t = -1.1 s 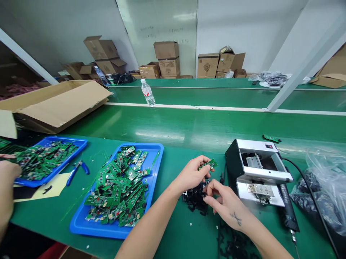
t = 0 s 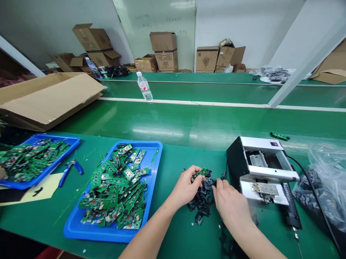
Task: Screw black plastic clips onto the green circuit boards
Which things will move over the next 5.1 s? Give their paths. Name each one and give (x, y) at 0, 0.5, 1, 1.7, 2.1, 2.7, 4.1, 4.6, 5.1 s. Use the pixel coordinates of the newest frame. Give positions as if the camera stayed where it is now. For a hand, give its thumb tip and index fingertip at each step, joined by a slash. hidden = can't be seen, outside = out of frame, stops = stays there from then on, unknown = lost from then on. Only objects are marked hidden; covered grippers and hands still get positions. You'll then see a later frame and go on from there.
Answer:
green circuit board: (202, 174) (197, 170) (229, 181) (234, 190) (235, 192) (241, 196) (236, 190) stops
black electric screwdriver: (291, 206) (291, 206) (291, 206) (291, 206) (291, 206) (291, 206) outside outside outside
black plastic clip: (214, 183) (206, 186) (245, 189) (246, 197) (245, 198) (252, 196) hidden hidden hidden
left hand: (203, 176)/(203, 176) (204, 171)/(201, 170) (233, 182)/(232, 183) (239, 192)/(238, 193) (240, 193)/(238, 194) (242, 198)/(247, 204) (227, 195)/(238, 197) stops
right hand: (218, 186)/(217, 190) (207, 192)/(207, 191) (249, 190)/(243, 188) (252, 198)/(249, 200) (251, 198)/(249, 199) (256, 201)/(256, 203) outside/(339, 180) unknown

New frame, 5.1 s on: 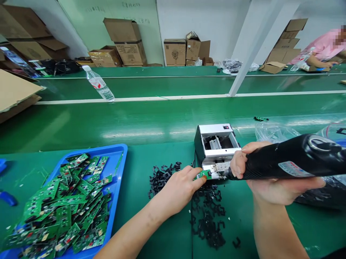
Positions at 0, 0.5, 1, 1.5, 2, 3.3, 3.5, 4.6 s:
green circuit board: (203, 175) (203, 175) (204, 175) (204, 175) (204, 174) (204, 174) (204, 174) (187, 167)
black electric screwdriver: (287, 160) (268, 154) (247, 145) hidden hidden hidden hidden hidden
left hand: (193, 182)/(204, 180) (196, 184)/(204, 181) (198, 183)/(205, 180) (198, 183)/(205, 180) (196, 183)/(204, 181) (197, 184)/(203, 183) (199, 184)/(203, 182) (196, 166)/(188, 165)

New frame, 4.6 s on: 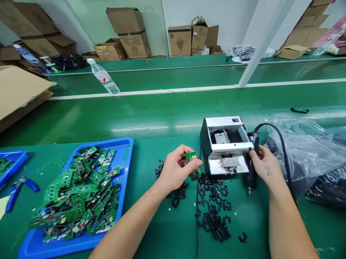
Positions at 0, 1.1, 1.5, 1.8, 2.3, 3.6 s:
green circuit board: (192, 161) (196, 171) (198, 176) (202, 183) (204, 183) (206, 183)
black plastic clip: hidden (206, 180) (215, 197) (221, 191) (215, 186) (213, 185)
left hand: (202, 161)/(194, 160) (202, 175)/(197, 180) (202, 180)/(203, 186) (205, 187)/(209, 183) (208, 187)/(208, 184) (208, 186)/(208, 186)

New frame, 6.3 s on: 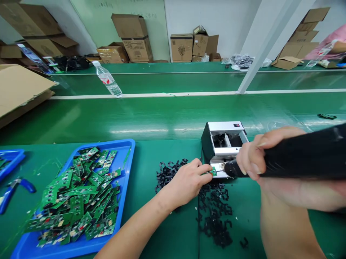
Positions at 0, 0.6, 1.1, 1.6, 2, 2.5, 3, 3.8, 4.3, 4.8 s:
green circuit board: (211, 171) (212, 172) (212, 172) (213, 171) (213, 172) (212, 173) (212, 173) (213, 172) (212, 172) (176, 122)
black electric screwdriver: (292, 157) (283, 143) (280, 144) (302, 178) (301, 176) (302, 170) (299, 171) (291, 160) (292, 151) (260, 165)
left hand: (203, 178)/(208, 180) (204, 178)/(209, 181) (205, 177)/(209, 180) (204, 177)/(207, 181) (205, 177)/(208, 181) (205, 177)/(207, 180) (205, 176)/(207, 180) (205, 177)/(208, 181) (207, 177)/(209, 181) (173, 126)/(176, 121)

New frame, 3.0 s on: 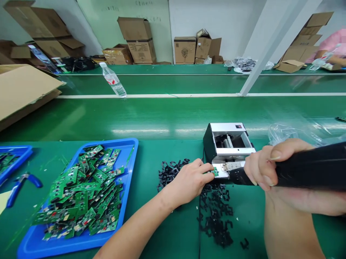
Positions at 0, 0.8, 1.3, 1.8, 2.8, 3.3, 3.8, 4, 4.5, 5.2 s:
green circuit board: (214, 172) (214, 172) (214, 172) (180, 122) (184, 121) stops
black electric screwdriver: (297, 169) (289, 157) (291, 150) (261, 167) (254, 168) stops
green circuit board: hidden hidden hidden hidden hidden (125, 148) (193, 155) (195, 162) (202, 167) (201, 169)
black plastic clip: hidden hidden hidden hidden hidden hidden hidden (187, 187) (219, 184) (223, 183)
left hand: (207, 177)/(208, 180) (207, 177)/(209, 181) (208, 177)/(211, 181) (175, 126)/(179, 121) unknown

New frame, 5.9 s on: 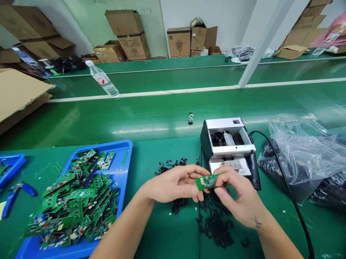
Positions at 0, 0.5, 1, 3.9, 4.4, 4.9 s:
black electric screwdriver: (254, 168) (254, 168) (254, 168) hidden hidden (279, 144)
green circuit board: (208, 181) (200, 178) (204, 181) (213, 173) stops
black plastic clip: (214, 187) (219, 187) (214, 185) (216, 172) stops
left hand: (205, 193)/(211, 178) (201, 180)/(199, 181) (202, 184)/(204, 184) (202, 179)/(206, 182) (203, 179)/(207, 181) (206, 181)/(208, 181)

